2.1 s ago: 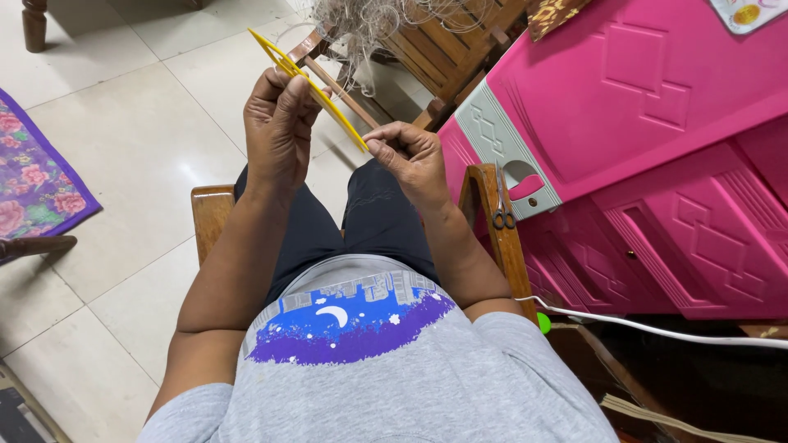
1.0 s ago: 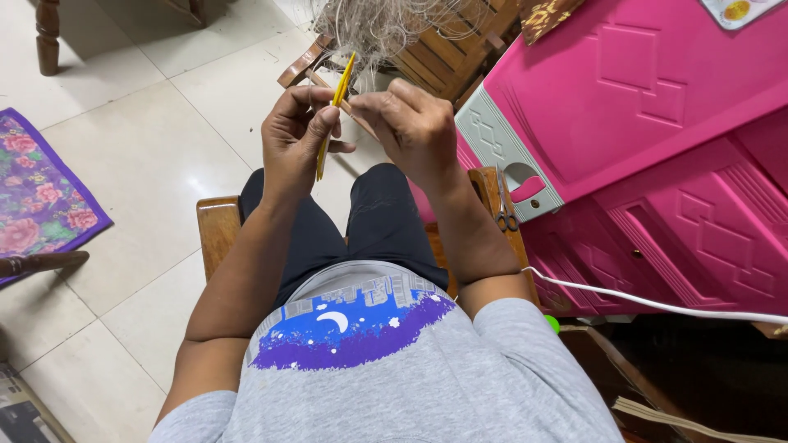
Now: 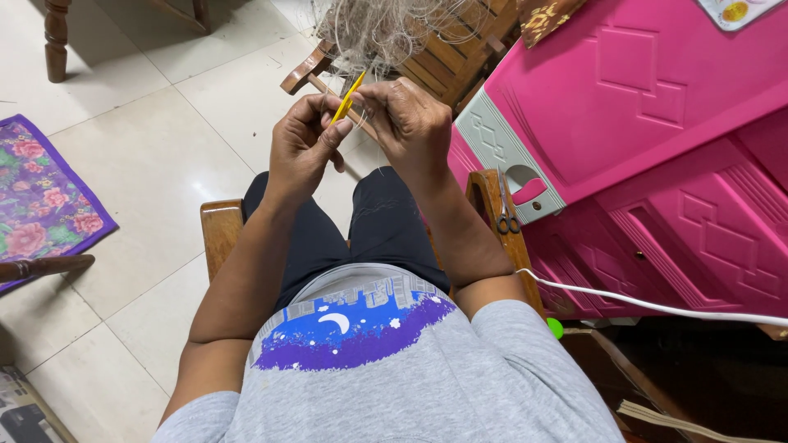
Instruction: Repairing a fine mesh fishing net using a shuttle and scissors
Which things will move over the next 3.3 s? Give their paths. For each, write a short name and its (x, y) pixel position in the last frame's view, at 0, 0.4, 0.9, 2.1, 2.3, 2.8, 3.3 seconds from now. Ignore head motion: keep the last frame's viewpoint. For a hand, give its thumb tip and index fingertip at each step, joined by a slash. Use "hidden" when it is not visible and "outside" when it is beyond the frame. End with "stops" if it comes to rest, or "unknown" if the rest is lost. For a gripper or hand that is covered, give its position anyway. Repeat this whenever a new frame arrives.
yellow netting shuttle: (341, 113) (299, 102) (274, 91) (305, 91) (320, 100) (411, 41) (462, 52)
left hand: (347, 123)/(343, 107) (306, 101)/(299, 93) (277, 80)/(271, 79) (309, 104)/(303, 98) (325, 116)/(317, 108) (330, 119)/(321, 98) (258, 96)/(252, 86)
right hand: (358, 94)/(362, 96) (342, 129)/(344, 134) (330, 220)/(334, 224) (362, 115)/(356, 104) (323, 91)/(321, 77) (466, 16)/(455, 30) (521, 22)/(502, 24)

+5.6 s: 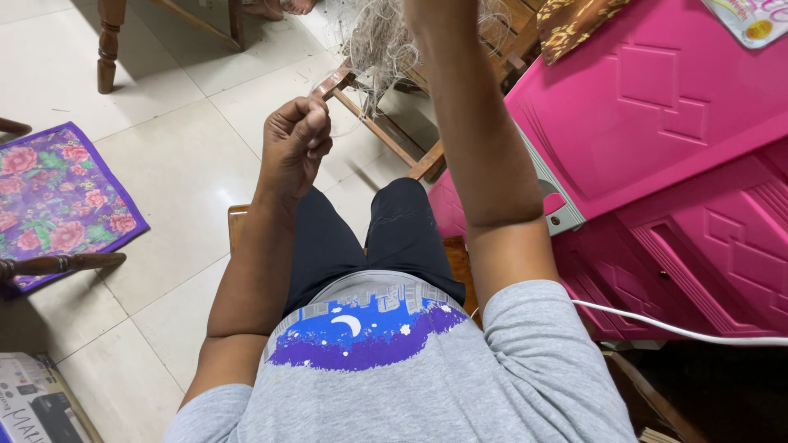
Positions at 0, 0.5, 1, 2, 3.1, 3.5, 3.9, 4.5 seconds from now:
yellow netting shuttle: hidden hidden hidden (398, 92) (390, 110) (391, 113) (383, 124) (376, 143)
left hand: (322, 115)/(322, 117) (291, 98)/(287, 115) (293, 100)/(292, 114) (292, 101)/(293, 113) (281, 86)/(280, 91) (255, 91)/(265, 94) (240, 112)/(258, 124) (245, 125)/(253, 123)

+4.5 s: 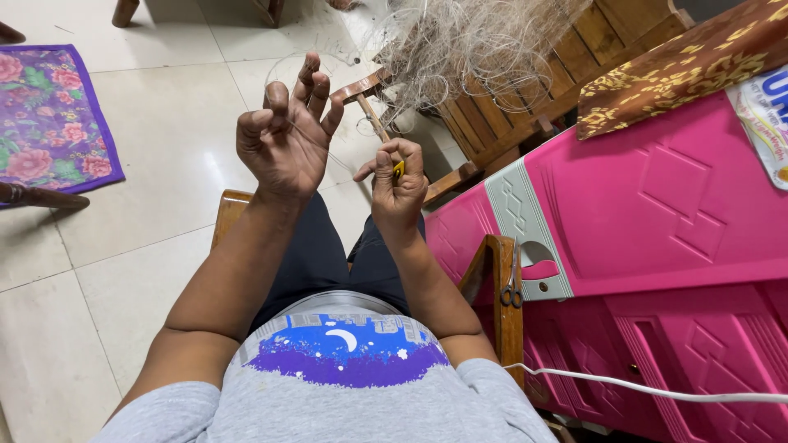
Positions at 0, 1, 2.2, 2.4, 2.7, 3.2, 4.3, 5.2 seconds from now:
yellow netting shuttle: (399, 170) (415, 135) (399, 143) (386, 137) (402, 142) (404, 140) (414, 156) (413, 160)
left hand: (271, 115)/(279, 115) (342, 109)/(315, 124) (349, 121)/(320, 142) (341, 119)/(313, 141) (317, 119)/(298, 108) (352, 119)/(293, 105) (371, 126)/(317, 110) (376, 131)/(326, 113)
right hand: (382, 152)/(381, 152) (385, 111)/(386, 111) (386, 120)/(383, 119) (373, 118)/(374, 121) (385, 127)/(380, 123) (380, 128)/(376, 127) (393, 136)/(387, 138) (387, 134)/(384, 138)

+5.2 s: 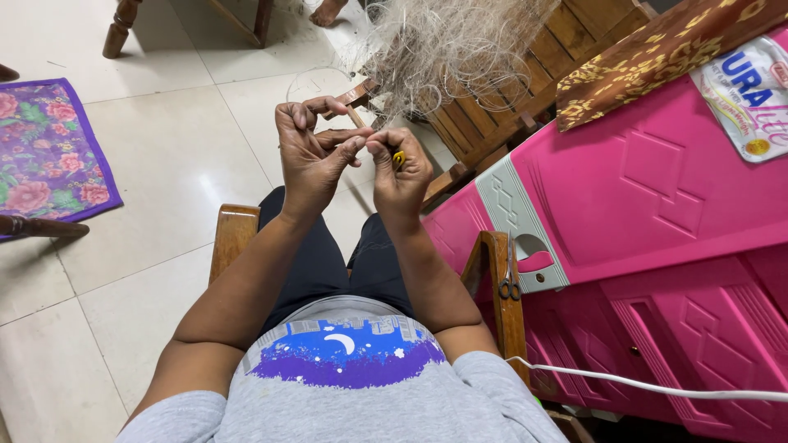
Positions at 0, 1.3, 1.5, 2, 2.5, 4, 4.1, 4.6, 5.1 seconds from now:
yellow netting shuttle: (398, 160) (398, 183) (413, 176) (403, 170) (394, 178) (382, 71) (384, 72) (384, 74) (372, 92)
left hand: (361, 136)/(312, 121) (337, 140)/(310, 125) (337, 133)/(307, 124) (358, 139)/(332, 141) (355, 133)/(328, 150) (348, 123)/(315, 137) (349, 123)/(315, 136) (348, 124)/(313, 137) (344, 125)/(309, 137)
right hand: (371, 137)/(369, 141) (367, 159)/(371, 160) (381, 151)/(385, 150) (381, 145)/(384, 147) (376, 151)/(379, 153) (365, 83)/(393, 100) (370, 79)/(394, 97) (365, 91)/(374, 94) (344, 138)/(360, 149)

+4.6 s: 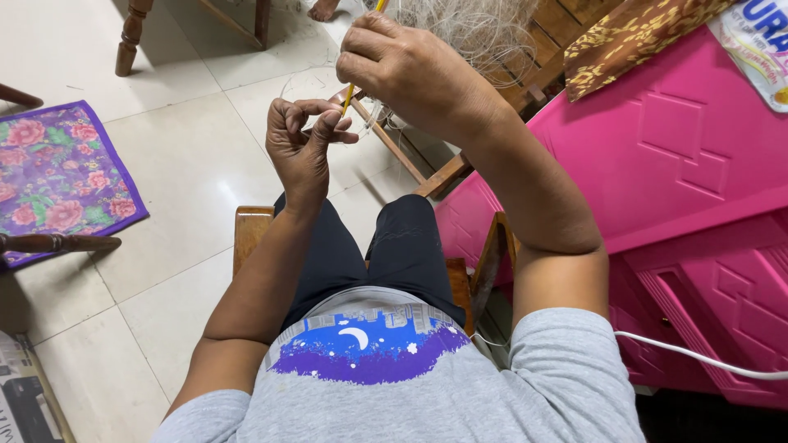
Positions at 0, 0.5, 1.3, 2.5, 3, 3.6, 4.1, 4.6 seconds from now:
yellow netting shuttle: (363, 55) (351, 75) (367, 222) (385, 168) (406, 127) (401, 124) (396, 120) (391, 120)
left hand: (336, 111)/(303, 128) (331, 113)/(298, 129) (321, 106)/(293, 127) (339, 124)/(304, 143) (342, 127)/(310, 143) (343, 125)/(310, 136) stops
right hand: (347, 75)/(355, 77) (328, 125)/(345, 135) (359, 193)/(361, 175) (324, 198)/(320, 143) (378, 119)/(374, 99) (375, 115)/(382, 106) stops

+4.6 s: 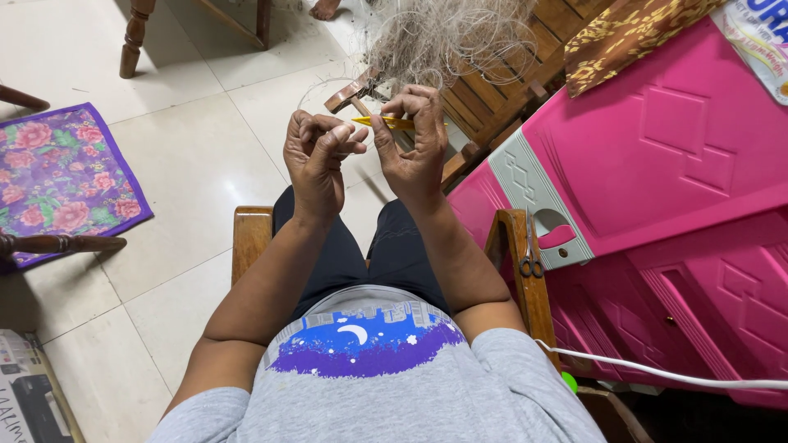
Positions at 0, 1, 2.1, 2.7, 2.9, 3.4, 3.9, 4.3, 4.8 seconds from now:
yellow netting shuttle: (392, 122) (385, 125) (367, 226) (356, 237) (352, 234) (359, 240) (359, 237) (375, 234) (433, 95)
left hand: (341, 126)/(309, 136) (346, 127)/(318, 136) (346, 119)/(312, 133) (362, 135)/(330, 162) (359, 133)/(324, 157) (348, 130)/(316, 155) (348, 140)/(315, 163) (326, 124)/(300, 165) (351, 135)/(316, 160)
right hand: (376, 115)/(386, 111) (372, 115)/(382, 116) (347, 226)/(344, 197) (321, 243)/(296, 229) (315, 240)/(289, 227) (319, 248)/(298, 233) (318, 248)/(302, 236) (331, 244)/(320, 231) (377, 104)/(378, 71)

